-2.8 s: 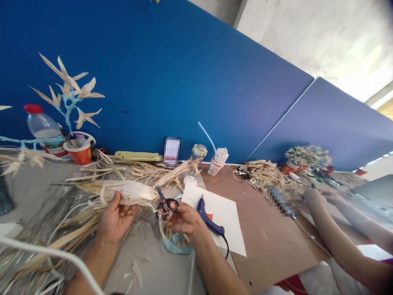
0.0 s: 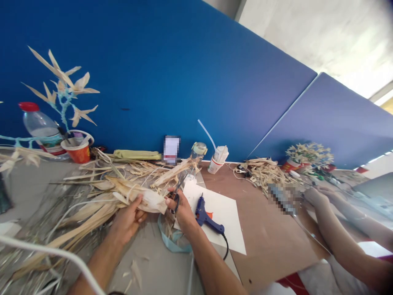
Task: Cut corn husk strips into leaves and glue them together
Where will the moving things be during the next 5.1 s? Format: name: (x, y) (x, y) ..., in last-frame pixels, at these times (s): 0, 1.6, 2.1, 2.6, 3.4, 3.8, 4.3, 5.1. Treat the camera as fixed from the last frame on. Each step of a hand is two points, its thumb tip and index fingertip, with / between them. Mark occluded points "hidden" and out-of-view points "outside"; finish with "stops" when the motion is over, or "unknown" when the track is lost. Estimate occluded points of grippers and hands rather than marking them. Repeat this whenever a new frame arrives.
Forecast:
black-handled scissors: (177, 193) (184, 191) (193, 188) (198, 187) (188, 193) (184, 194) (182, 193) (179, 193)
large tapered corn husk: (142, 197) (173, 190) (183, 184) (190, 181) (176, 190) (173, 192) (169, 188) (167, 187)
small pale husk leaf: (121, 197) (139, 198) (129, 193) hidden hidden hidden hidden hidden
left hand: (143, 193)/(136, 202) (157, 203)/(160, 202) (150, 200)/(134, 178) (135, 190)/(136, 188) (157, 197)/(162, 193) (158, 201)/(159, 193) (152, 199)/(151, 193) (148, 199)/(148, 190)
right hand: (164, 201)/(169, 191) (175, 196)/(176, 189) (184, 190)/(186, 184) (187, 187)/(191, 183) (177, 192)/(181, 190) (172, 195)/(177, 188) (171, 196)/(175, 188) (164, 200)/(171, 189)

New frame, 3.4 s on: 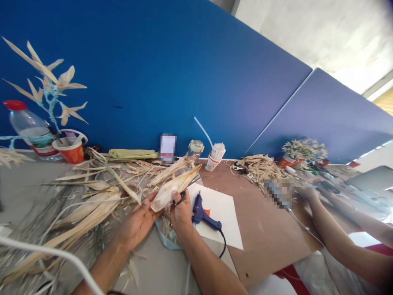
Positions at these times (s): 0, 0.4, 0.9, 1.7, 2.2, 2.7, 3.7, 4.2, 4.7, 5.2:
black-handled scissors: (184, 192) (181, 193) (178, 192) (175, 192) (172, 194) (164, 204) (160, 210) stops
large tapered corn husk: (172, 188) (169, 190) (165, 187) (163, 186) (158, 187) (141, 182) (150, 184) stops
left hand: (152, 197)/(158, 192) (154, 200)/(155, 192) (148, 198)/(146, 193) (144, 199)/(144, 190) (140, 195)/(139, 190) (126, 192)/(123, 186) (133, 194)/(133, 188) (134, 194)/(132, 188) (133, 193)/(131, 188) (136, 194)/(134, 189)
right hand: (173, 190)/(178, 188) (168, 193)/(173, 187) (167, 195)/(171, 187) (160, 199)/(167, 188) (159, 200)/(165, 191) (164, 217)/(158, 206) (153, 219)/(153, 215) stops

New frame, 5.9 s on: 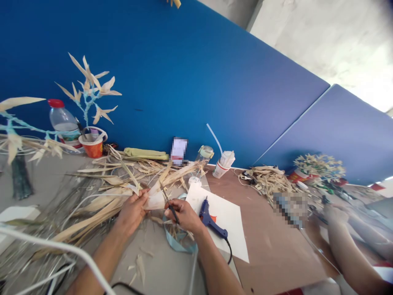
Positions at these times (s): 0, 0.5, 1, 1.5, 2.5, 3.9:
black-handled scissors: (170, 206) (177, 200) (183, 198) (176, 197) hidden (172, 219)
small pale husk leaf: (135, 190) (154, 191) (152, 191) (145, 188) hidden (148, 190)
pale rectangular husk piece: (155, 201) (164, 207) (166, 200) (157, 210) (162, 214) (160, 213)
left hand: (152, 194)/(151, 189) (162, 200)/(164, 196) (161, 195)/(163, 193) (158, 195)/(159, 190) unknown
right hand: (164, 213)/(166, 211) (168, 206)/(172, 196) (173, 202)/(177, 194) (174, 207)/(180, 192) (169, 201)/(166, 203) (164, 206)/(165, 209)

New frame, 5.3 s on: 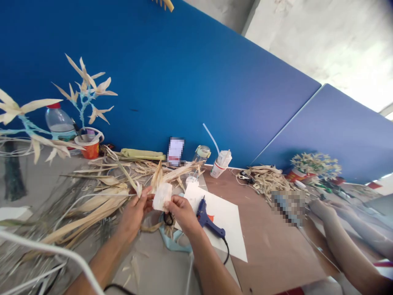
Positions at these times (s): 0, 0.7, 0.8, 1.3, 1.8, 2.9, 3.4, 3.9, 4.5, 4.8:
black-handled scissors: (168, 216) (168, 216) (168, 216) (168, 216) (168, 216) (168, 216) (168, 216) (168, 216) (171, 214) (178, 197)
small pale husk leaf: (139, 189) (145, 195) (147, 196) (147, 196) (137, 193) (143, 192) (147, 194) (142, 193) (136, 192) (133, 193)
pale rectangular husk piece: (162, 197) (161, 195) (161, 196) (161, 196) (156, 193) (165, 196) (165, 201) (159, 195) (151, 188) (147, 187)
right hand: (164, 203)/(167, 210) (165, 203)/(165, 211) (164, 205)/(164, 211) (164, 206)/(165, 211) (163, 208)/(167, 212) (168, 208)/(168, 209) (174, 195)/(176, 199) (181, 192)/(179, 193) (178, 205)/(175, 201) (179, 197)/(175, 192)

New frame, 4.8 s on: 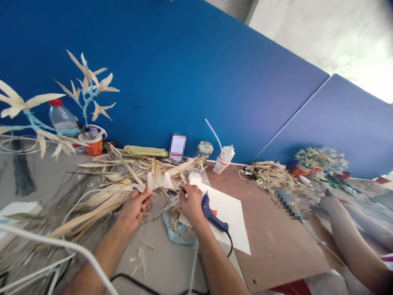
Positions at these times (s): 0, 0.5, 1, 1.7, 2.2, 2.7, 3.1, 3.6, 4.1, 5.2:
black-handled scissors: (181, 192) (170, 193) (156, 204) (176, 191) (164, 197) (163, 198) (165, 197) (185, 184) (179, 188) (172, 193)
small pale husk leaf: (137, 188) (141, 187) (141, 187) (145, 189) (146, 190) (145, 190) (145, 189) (147, 190) hidden (139, 188)
pale rectangular husk piece: (150, 182) (151, 182) (149, 181) (158, 187) (158, 185) (158, 185) (158, 184) (168, 197) (165, 197) (159, 197)
left hand: (155, 190)/(150, 192) (156, 191)/(152, 190) (156, 189)/(156, 193) (161, 193)/(158, 197) (160, 194)/(156, 201) (159, 193)/(156, 202) (158, 194)/(154, 200) (165, 199)/(162, 199) unknown
right hand: (182, 192)/(178, 187) (170, 196)/(168, 193) (171, 192)/(155, 202) (170, 195)/(173, 185) (162, 206)/(160, 197) (164, 206)/(160, 197) (166, 206)/(161, 195) (176, 191)/(180, 178) (173, 195)/(175, 184) (166, 199)/(169, 188)

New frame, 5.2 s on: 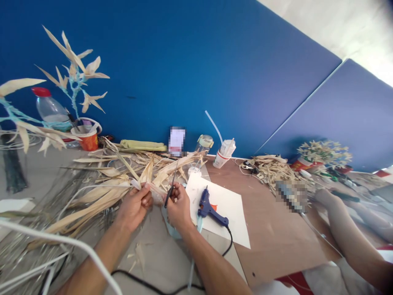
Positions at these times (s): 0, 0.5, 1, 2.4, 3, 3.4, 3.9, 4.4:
black-handled scissors: (171, 189) (169, 189) (172, 189) (158, 208) stops
small pale husk leaf: (136, 184) (132, 185) (127, 183) (109, 181) stops
pale rectangular husk piece: (157, 193) (156, 195) (149, 193) (139, 187) stops
left hand: (153, 185)/(146, 189) (157, 186)/(150, 188) (149, 183)/(147, 186) (134, 177)/(133, 181) stops
right hand: (164, 195)/(168, 183) (163, 197)/(166, 184) (163, 198)/(167, 186) (160, 218)/(156, 212) stops

